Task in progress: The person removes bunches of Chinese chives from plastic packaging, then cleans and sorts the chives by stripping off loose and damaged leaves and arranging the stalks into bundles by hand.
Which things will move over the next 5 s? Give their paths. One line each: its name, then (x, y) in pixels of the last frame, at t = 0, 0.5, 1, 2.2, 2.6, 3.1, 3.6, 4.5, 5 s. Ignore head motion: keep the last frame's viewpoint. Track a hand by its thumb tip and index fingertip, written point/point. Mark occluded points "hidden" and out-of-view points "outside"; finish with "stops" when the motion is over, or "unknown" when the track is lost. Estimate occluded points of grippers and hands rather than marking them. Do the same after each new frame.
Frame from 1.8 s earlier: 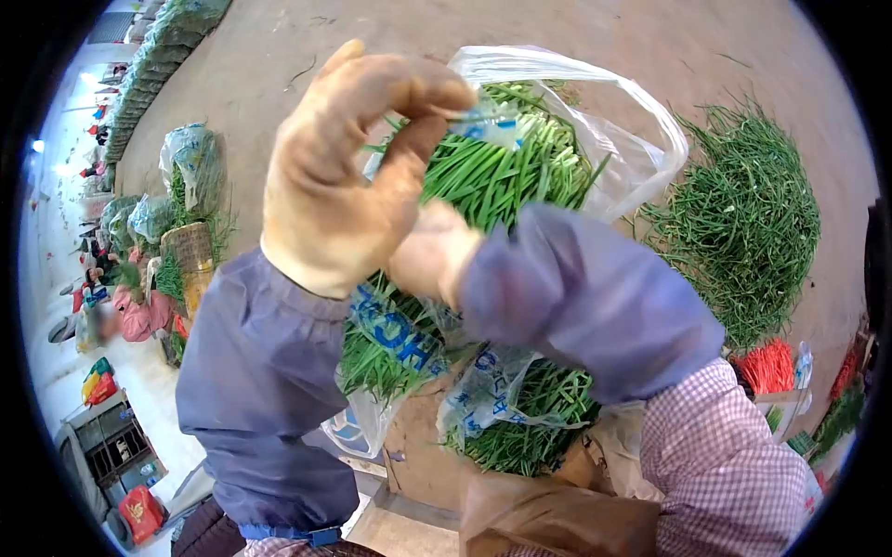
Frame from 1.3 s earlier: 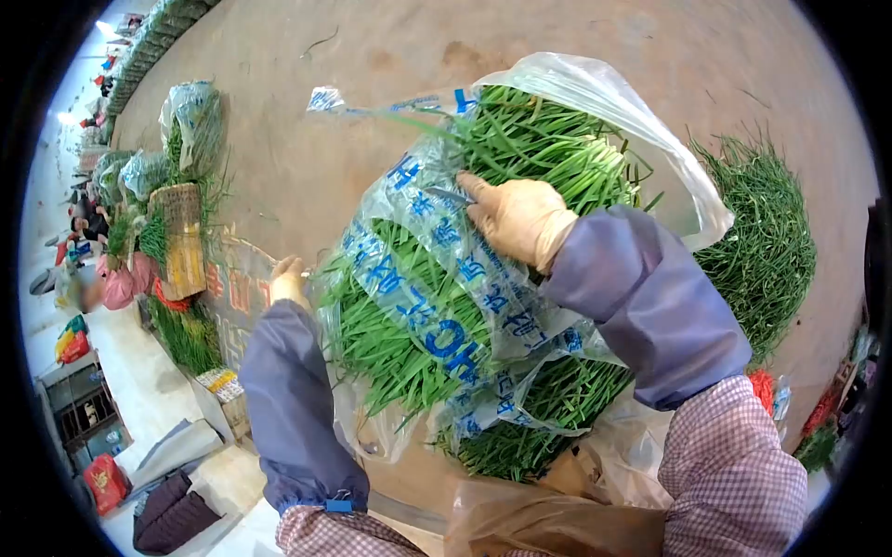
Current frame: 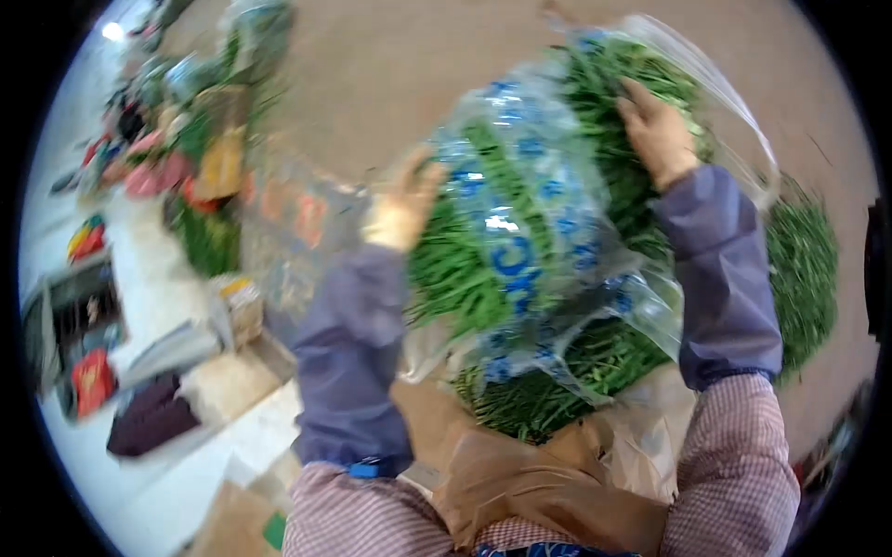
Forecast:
small metal knife: hidden (623, 68) (655, 207) (604, 45) (622, 58) (596, 161) (554, 276) (396, 383) (516, 34)
printed plastic bag of chives: (544, 195) (546, 149) (567, 151) (523, 174) (519, 180) (528, 164) (549, 170) (568, 186) (531, 177)
left hand: (444, 177)/(426, 150) (584, 210)/(600, 193) (581, 214)/(580, 199) (437, 61)/(460, 61) (349, 120)/(332, 106) (514, 243)/(513, 233) (489, 241)/(505, 229) (498, 231)/(498, 225) (439, 253)/(429, 253)
right hand: (621, 101)/(623, 79) (636, 85)/(628, 75) (673, 241)/(657, 243) (621, 82)/(605, 73) (629, 75)/(611, 66) (638, 66)/(624, 73) (562, 308)/(556, 301) (429, 400)/(419, 391) (536, 66)/(539, 53)

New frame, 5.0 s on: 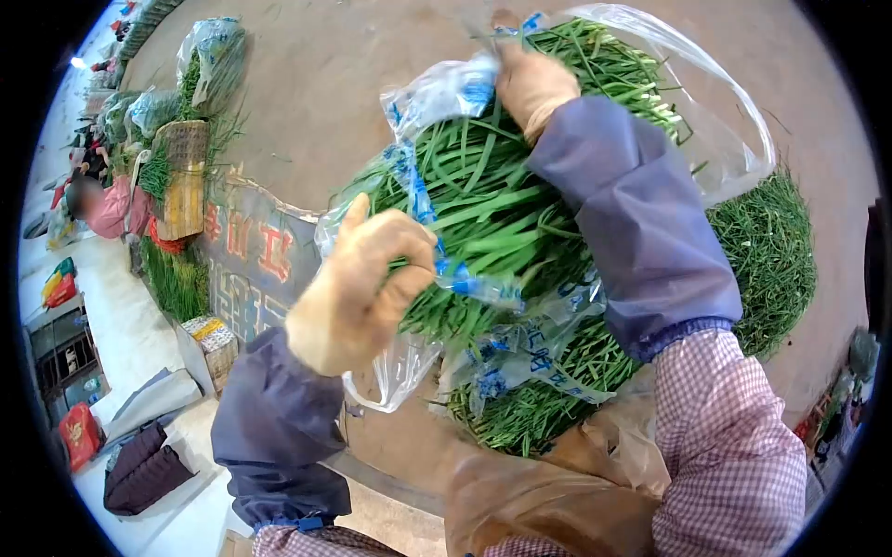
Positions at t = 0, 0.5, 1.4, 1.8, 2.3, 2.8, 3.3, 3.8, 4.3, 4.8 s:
small metal knife: (482, 40) (514, 72) (543, 67) (491, 72) (339, 441) (401, 333) hidden hidden hidden hidden
printed plastic bag of chives: (502, 188) (506, 207) (531, 173) (515, 180) (517, 179) (517, 179) (517, 179) (522, 147) (511, 155) (496, 160)
left hand: (432, 271)/(420, 272) (327, 303)/(337, 298) (426, 313)/(418, 304) (413, 336)/(402, 320) (349, 416)/(351, 379) (411, 340)/(403, 338) (312, 358)/(299, 340) (549, 141)/(522, 105) (544, 146)/(533, 108) (552, 148)/(554, 113)
right hand: (504, 72)/(506, 58) (522, 102)/(527, 78) (547, 92)/(553, 73) (513, 110)/(505, 90) (350, 436)/(336, 430) (439, 404)/(428, 396) (584, 352)/(565, 337) (715, 98)/(700, 61) (665, 104)/(659, 102) (657, 133)/(648, 149)

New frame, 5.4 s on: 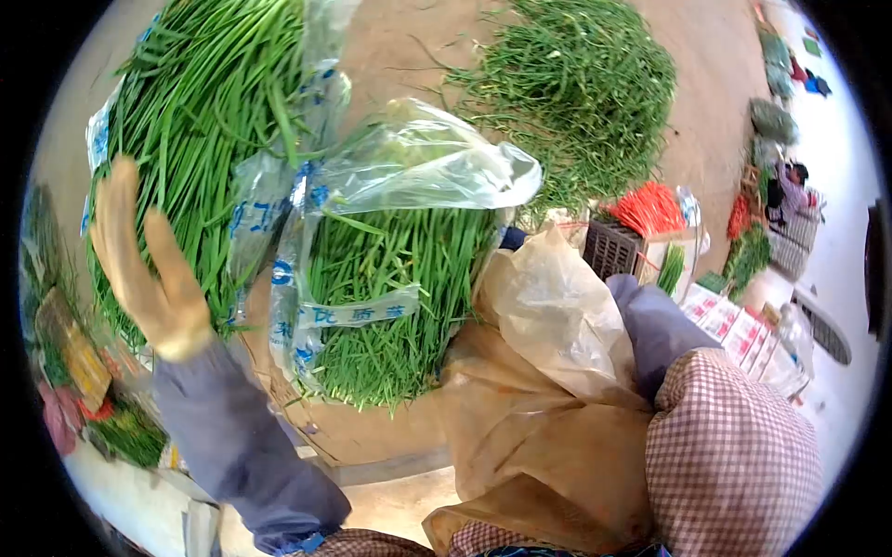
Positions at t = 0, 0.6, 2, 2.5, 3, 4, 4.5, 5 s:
printed plastic bag of chives: (390, 265) (390, 265) (390, 265) (390, 265) (390, 265) (390, 265) (423, 273) (464, 289)
left hand: (156, 209)/(130, 163) (508, 386)/(485, 384) (488, 318)/(484, 316) (522, 334)/(514, 337) (543, 325)/(538, 314) (604, 345)/(614, 332) (452, 330)/(437, 317) (385, 266)/(368, 241)
right hand: (594, 253)/(588, 260) (645, 240)/(628, 248) (556, 291)/(545, 284) (577, 308)/(573, 300) (652, 320)/(654, 312) (643, 235)/(642, 230) (567, 213)/(562, 196) (500, 166)/(469, 170)

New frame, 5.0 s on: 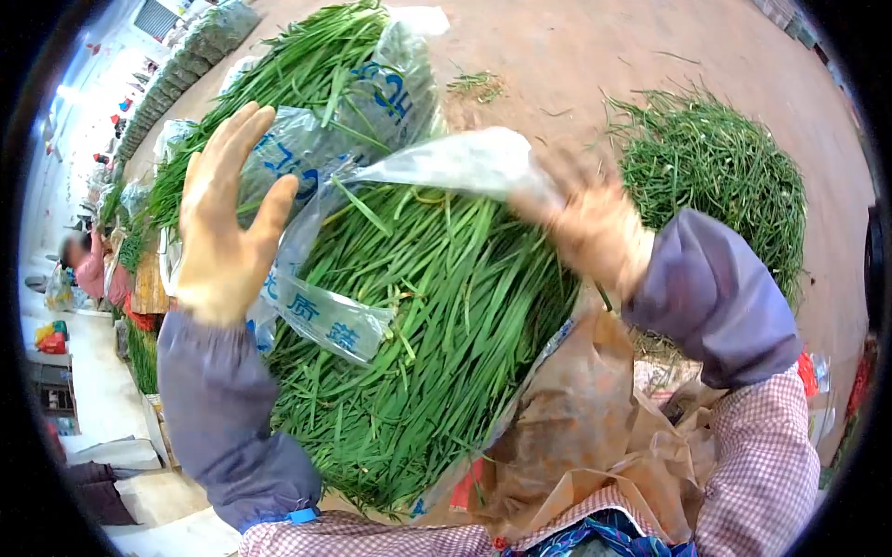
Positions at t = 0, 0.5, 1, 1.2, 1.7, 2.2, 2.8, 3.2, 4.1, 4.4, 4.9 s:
printed plastic bag of chives: (418, 327) (513, 307) (522, 274) (520, 280) (509, 271) (489, 264) (434, 286) (438, 280) (465, 304) (450, 312) (380, 365)
left hand: (289, 177)/(268, 111) (483, 228)/(445, 164) (468, 200)/(426, 153) (456, 184)/(420, 144) (449, 215)/(460, 136) (457, 230)/(430, 173) (310, 139)/(267, 107) (320, 164)/(283, 109) (445, 224)/(414, 169) (435, 236)/(400, 166) (257, 338)/(229, 296)
right hand: (566, 220)/(506, 194) (569, 163)/(554, 126) (592, 127)/(572, 97) (582, 140)/(564, 110) (536, 145)/(520, 95) (489, 118)/(494, 114) (508, 165)/(509, 173) (513, 137)/(513, 126) (519, 171)/(516, 167) (517, 177)/(509, 172) (362, 309)/(350, 299)

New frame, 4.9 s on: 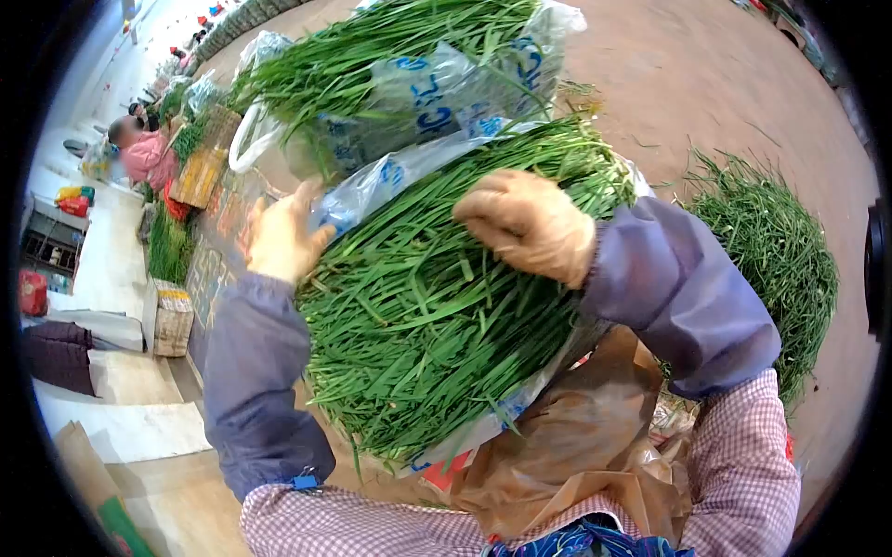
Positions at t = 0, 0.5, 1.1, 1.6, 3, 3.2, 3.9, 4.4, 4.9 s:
printed plastic bag of chives: (446, 299) (355, 291) (394, 312) (682, 442) stops
bunch of Chinese chives: hidden hidden hidden (324, 164) (712, 472) (689, 439) (752, 385) (725, 459) (720, 495)
left hand: (329, 234)/(317, 185) (245, 201)/(253, 172) (280, 290)/(299, 261) (287, 267)/(297, 252) (745, 488)/(739, 453) (723, 447)/(709, 439) (730, 412)/(726, 414) (644, 522)/(655, 484) (750, 509)/(770, 422)
right hand: (474, 229)/(464, 216) (358, 250)/(331, 215) (358, 270)/(312, 241) (346, 214)/(333, 186) (770, 415)/(764, 398) (731, 389)/(719, 380) (774, 385)/(770, 356) (777, 439)/(777, 419) (753, 470)/(751, 451)

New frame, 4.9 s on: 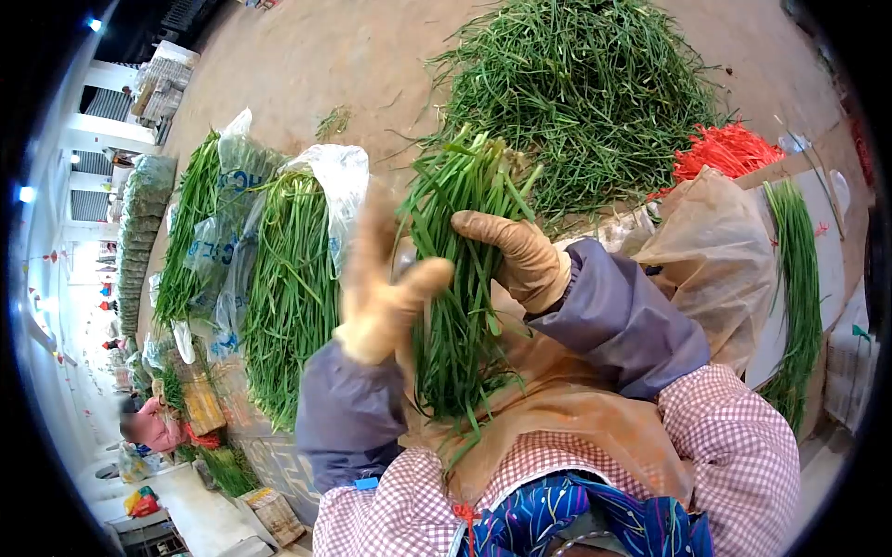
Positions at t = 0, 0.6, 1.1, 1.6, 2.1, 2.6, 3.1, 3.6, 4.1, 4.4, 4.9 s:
bunch of Chinese chives: (457, 272) (463, 284) (449, 321) (452, 315) (450, 309) (459, 318) (444, 307) (438, 306) (514, 302) (525, 311) (532, 307)
left hand: (447, 255)/(384, 191) (486, 348)/(488, 332) (461, 373)/(456, 353) (449, 377)/(453, 359) (458, 373)/(460, 360) (457, 379)/(462, 367) (445, 365)/(460, 363) (458, 361)/(459, 362) (484, 376)/(485, 314) (502, 385)/(507, 330) (536, 381)/(544, 315)
right hand: (457, 220)/(431, 214) (493, 180)/(462, 184) (438, 262)/(409, 224) (479, 133)/(469, 138) (485, 238)/(488, 215) (466, 217)/(463, 211) (491, 268)/(480, 255) (541, 261)/(540, 198) (567, 197)/(489, 184) (543, 214)/(511, 199) (571, 170)/(554, 169)

